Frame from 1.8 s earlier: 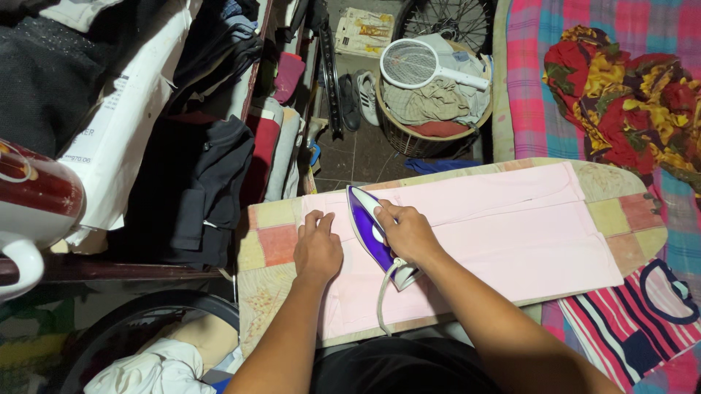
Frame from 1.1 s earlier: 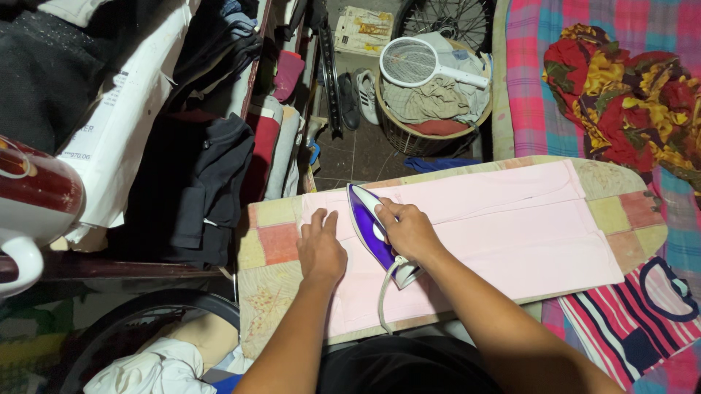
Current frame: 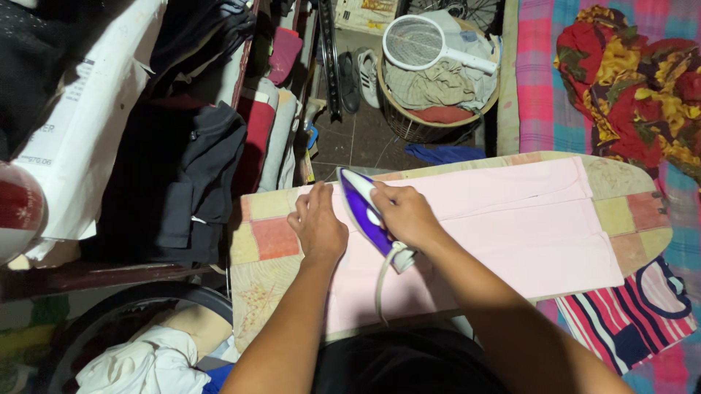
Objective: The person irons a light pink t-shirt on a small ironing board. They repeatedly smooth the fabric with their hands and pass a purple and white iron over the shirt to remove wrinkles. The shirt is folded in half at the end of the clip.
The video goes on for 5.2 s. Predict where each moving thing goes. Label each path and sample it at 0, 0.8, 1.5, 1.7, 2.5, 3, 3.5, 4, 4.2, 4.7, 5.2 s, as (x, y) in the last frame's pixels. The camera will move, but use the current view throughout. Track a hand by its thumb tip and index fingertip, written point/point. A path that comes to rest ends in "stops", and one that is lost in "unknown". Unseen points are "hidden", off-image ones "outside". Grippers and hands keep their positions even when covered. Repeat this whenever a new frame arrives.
purple and white iron: (375, 219) (372, 215) (380, 217) (404, 217) (418, 224) (416, 227) (381, 239) (401, 238) (378, 231) (408, 231) (380, 222)
left hand: (330, 224)/(329, 187) (325, 227)/(331, 186) (333, 230)/(341, 199) (327, 238)/(338, 205) (323, 243)/(333, 208) (332, 249)/(337, 227) (336, 256)/(338, 231) stops
right hand: (376, 192)/(370, 191) (377, 188)/(371, 188) (383, 186)/(377, 194) (408, 187)/(402, 192) (423, 192)/(416, 195) (421, 194)/(414, 192) (381, 212)/(377, 207) (400, 212)/(400, 216) (381, 206)/(378, 202) (411, 205)/(408, 200) (383, 194)/(380, 196)

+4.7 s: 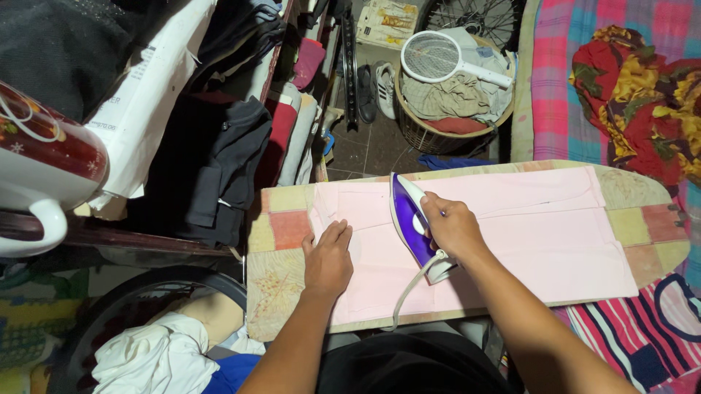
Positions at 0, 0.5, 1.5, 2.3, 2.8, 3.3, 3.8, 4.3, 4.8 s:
purple and white iron: (418, 225) (391, 217) (420, 217) (412, 222) (395, 213) (419, 216) (380, 210) (415, 214) (369, 203)
right hand: (422, 200)/(419, 196) (395, 189)/(392, 192) (424, 192)/(423, 186) (416, 197)/(413, 189) (397, 191)/(393, 186) (423, 189)/(421, 184) (383, 180)/(383, 179) (416, 190)/(410, 187) (365, 172)/(367, 184)

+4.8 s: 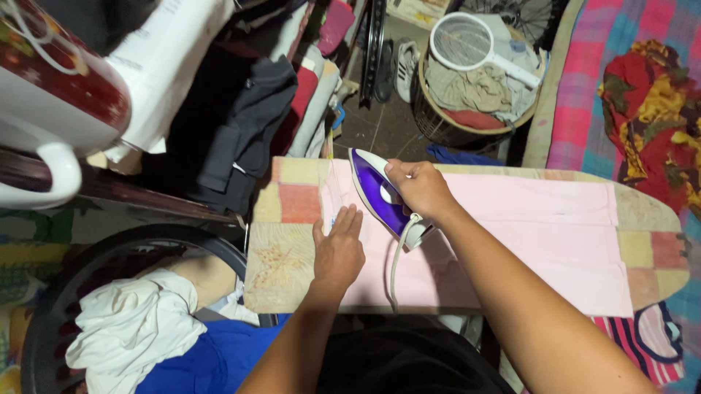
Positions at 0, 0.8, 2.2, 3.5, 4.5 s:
purple and white iron: (387, 197) (451, 229) (424, 232) (445, 232) (401, 220)
right hand: (389, 165)/(386, 176) (460, 200)/(451, 200) (430, 203)/(428, 197) (456, 206)/(451, 205) (410, 191)/(406, 193)

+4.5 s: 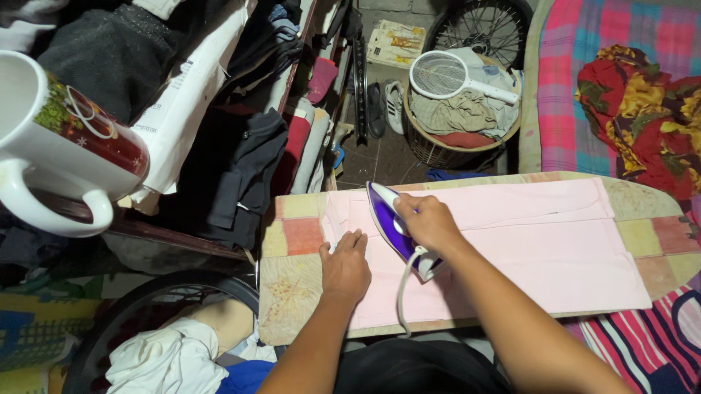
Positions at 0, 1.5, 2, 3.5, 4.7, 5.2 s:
purple and white iron: (399, 229) (429, 236) (395, 230) (395, 227) (421, 226) (393, 223)
right hand: (401, 200)/(400, 204) (433, 207)/(431, 208) (397, 202)/(395, 208) (396, 199)/(393, 205) (424, 199)/(421, 202) (394, 194)/(390, 197)

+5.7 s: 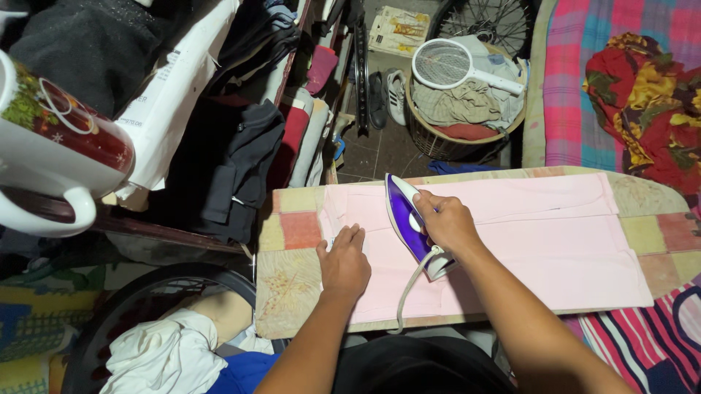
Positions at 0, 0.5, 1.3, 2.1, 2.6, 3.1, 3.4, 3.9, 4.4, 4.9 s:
purple and white iron: (415, 224) (393, 223) (416, 232) (431, 229) (403, 227) (392, 223) (429, 226) (396, 228) (416, 229) (405, 232)
right hand: (416, 197)/(412, 196) (395, 193)/(395, 203) (420, 202)/(420, 200) (433, 203)/(430, 196) (405, 197)/(402, 200) (394, 195)/(393, 192) (432, 199)/(427, 199) (396, 199)/(394, 209) (414, 202)/(413, 197) (406, 204)/(403, 200)

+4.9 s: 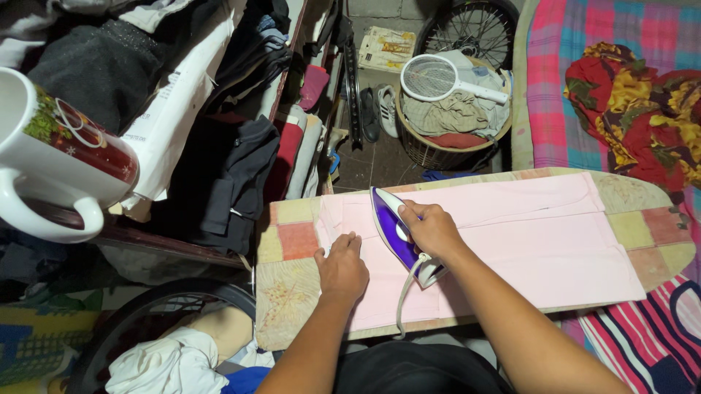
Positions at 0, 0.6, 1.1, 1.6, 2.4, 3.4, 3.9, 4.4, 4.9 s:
purple and white iron: (402, 235) (411, 226) (424, 233) (414, 235) (444, 236) (302, 208) (295, 223) (289, 220) (290, 201)
left hand: (354, 261)/(358, 239) (356, 263)/(359, 239) (354, 263)/(358, 240) (352, 265)/(355, 242) (350, 260)/(354, 244) (318, 216)/(315, 209) (314, 250)/(302, 228) (304, 249)/(284, 233) (361, 258)/(336, 256)
right hand: (401, 208)/(398, 205) (410, 202)/(410, 196) (423, 205)/(420, 207) (416, 206)/(415, 205) (449, 205)/(441, 209) (320, 237)/(319, 210) (377, 253)/(377, 236) (461, 246)/(458, 234) (615, 253)/(628, 245)

